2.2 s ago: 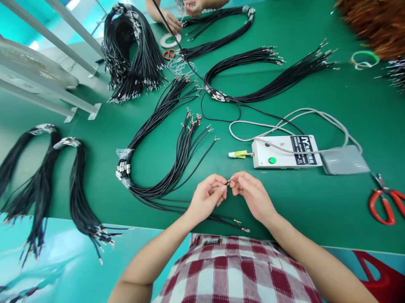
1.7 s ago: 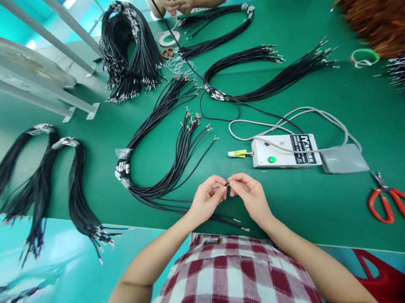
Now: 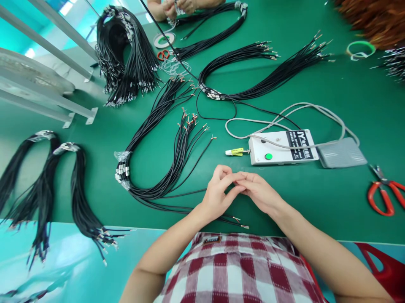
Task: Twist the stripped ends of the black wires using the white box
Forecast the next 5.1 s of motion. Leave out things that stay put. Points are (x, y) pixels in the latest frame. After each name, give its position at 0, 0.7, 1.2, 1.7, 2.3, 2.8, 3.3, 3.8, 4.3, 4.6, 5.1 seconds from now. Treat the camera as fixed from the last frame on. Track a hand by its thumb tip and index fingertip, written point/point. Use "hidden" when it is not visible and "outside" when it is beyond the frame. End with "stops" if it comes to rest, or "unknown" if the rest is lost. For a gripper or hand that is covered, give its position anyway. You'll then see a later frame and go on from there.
black wire with stripped end: (185, 194) (183, 195) (179, 199) (176, 196) (179, 186) (183, 183) (175, 187) hidden hidden hidden hidden
black wire with stripped end: hidden hidden hidden (191, 210) (191, 210) (191, 210) (191, 210) (183, 210) (182, 204) stops
left hand: (241, 186)/(244, 178) (229, 176)/(234, 176) (229, 173)/(229, 180) (221, 157)/(221, 163) (222, 151)/(223, 156) (223, 151)/(224, 156) (213, 150)/(214, 154) (228, 213)/(229, 212) (237, 190)/(234, 192) (237, 188)/(230, 189) (237, 189)/(232, 191)
right hand: (233, 179)/(234, 185) (233, 171)/(236, 179) (232, 176)/(232, 179) (238, 154)/(237, 152) (240, 150)/(240, 154) (269, 162)/(266, 159) (271, 168)/(272, 165) (256, 184)/(251, 181) (243, 180)/(239, 186) (241, 179)/(238, 184) (238, 184)/(238, 188)

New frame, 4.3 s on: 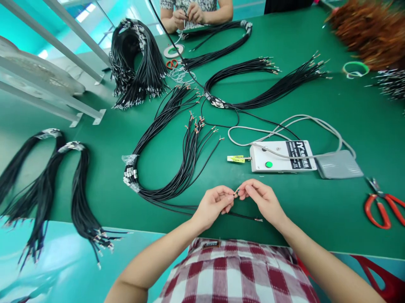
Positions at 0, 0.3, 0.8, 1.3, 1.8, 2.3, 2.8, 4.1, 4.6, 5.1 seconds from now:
black wire with stripped end: (185, 206) (184, 206) (185, 206) (186, 206) (187, 206) (187, 207) (183, 207) (180, 192) (182, 191) (183, 189)
left hand: (238, 196)/(235, 197) (238, 194)/(231, 194) (238, 195)/(233, 197) (239, 198)/(236, 202) (244, 204)/(242, 194) (237, 188)/(235, 191) (234, 184)/(230, 188) (229, 157)/(223, 160) stops
right hand: (244, 186)/(240, 191) (242, 185)/(239, 189) (239, 190)/(238, 194) (239, 201)/(239, 204) (235, 196)/(238, 201) (238, 194)/(239, 198) (239, 186)/(237, 189) (243, 156)/(243, 161) (242, 157)/(242, 161) (276, 174)/(275, 173)

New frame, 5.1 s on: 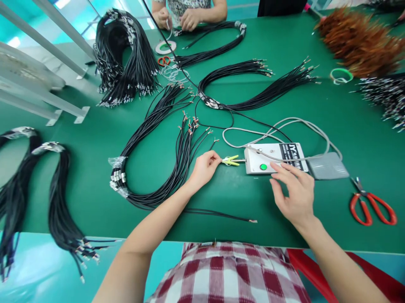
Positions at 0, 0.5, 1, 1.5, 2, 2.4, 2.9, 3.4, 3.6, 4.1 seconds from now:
black wire with stripped end: (176, 194) (169, 194) (168, 171) hidden hidden hidden hidden hidden hidden hidden
black wire with stripped end: (195, 210) (195, 210) (195, 210) (193, 210) (186, 215) (185, 215) (183, 215) (186, 215) stops
left hand: (221, 159)/(220, 163) (213, 159)/(211, 163) (169, 137)/(162, 134) (244, 217)/(244, 218) (239, 187)/(234, 191) (237, 187)/(234, 196) (238, 191)/(235, 201) (241, 194)/(235, 198) (238, 191)/(233, 195) (238, 190)/(233, 195)
right hand: (270, 176)/(270, 175) (264, 178)/(264, 179) (253, 193)/(250, 191) (258, 191)/(253, 187) (239, 213)/(233, 216) (237, 188)/(235, 183) (235, 191)/(235, 191) (236, 191)/(240, 193) (238, 187)/(241, 192) (240, 188)/(238, 184)

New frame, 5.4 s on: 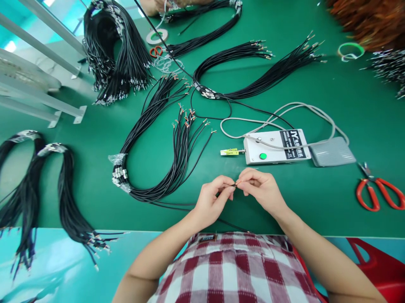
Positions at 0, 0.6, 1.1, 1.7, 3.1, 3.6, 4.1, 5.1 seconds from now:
black wire with stripped end: (180, 205) (182, 200) (183, 205) (183, 205) (172, 208) stops
left hand: (235, 186)/(235, 189) (241, 196)/(245, 188) (236, 180)/(235, 182) (234, 178)/(236, 179) (228, 170)/(223, 175) (226, 172)/(224, 177) (219, 175)/(218, 178) (221, 174)/(220, 178)
right hand: (237, 185)/(239, 186) (239, 189)/(241, 194) (236, 183)/(238, 191) (234, 180)/(237, 188) (229, 172)/(230, 177) (229, 174)/(230, 177) (225, 179)/(229, 173) (233, 178)/(234, 177)

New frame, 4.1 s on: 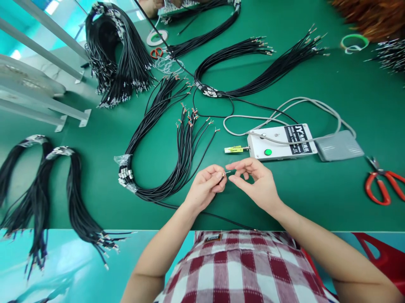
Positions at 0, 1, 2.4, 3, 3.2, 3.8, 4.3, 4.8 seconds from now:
black wire with stripped end: (180, 206) (180, 207) (176, 188) (177, 186) (177, 187) (179, 184) (173, 186) (171, 199)
left hand: (225, 171)/(223, 175) (227, 171)/(225, 176) (221, 149)/(222, 153) (221, 148)/(223, 152) (221, 149)/(223, 153) (221, 149)/(223, 153) (212, 150)/(213, 153) (216, 164)/(217, 164)
right hand: (230, 175)/(234, 170) (238, 175)/(239, 174) (242, 146)/(240, 149) (242, 145)/(240, 149) (242, 146)/(240, 148) (273, 152)/(269, 148) (273, 163)/(272, 164) (247, 180)/(242, 177)

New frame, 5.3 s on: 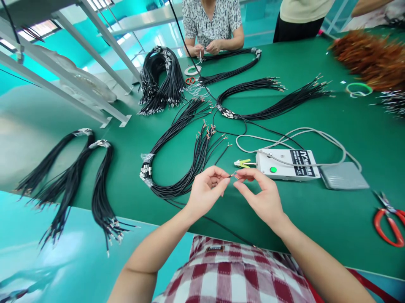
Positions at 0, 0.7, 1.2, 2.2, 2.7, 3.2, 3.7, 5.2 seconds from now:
black wire with stripped end: (184, 204) (170, 190) (189, 169) hidden hidden hidden hidden hidden
black wire with stripped end: (208, 219) (208, 219) (208, 219) (208, 219) (185, 219) (197, 207) (198, 183) (200, 183)
left hand: (234, 179)/(228, 179) (183, 145)/(183, 149) (208, 174)/(195, 155) (212, 197)/(212, 183) (220, 229)/(219, 228) (239, 214)/(243, 197) (240, 178)/(241, 180) (235, 176)/(237, 177)
right hand: (234, 182)/(237, 175) (245, 185)/(245, 187) (245, 198)/(244, 195) (244, 198)/(242, 196) (244, 197)/(243, 196) (243, 198)/(244, 201) (250, 178)/(249, 171) (239, 176)/(239, 170)

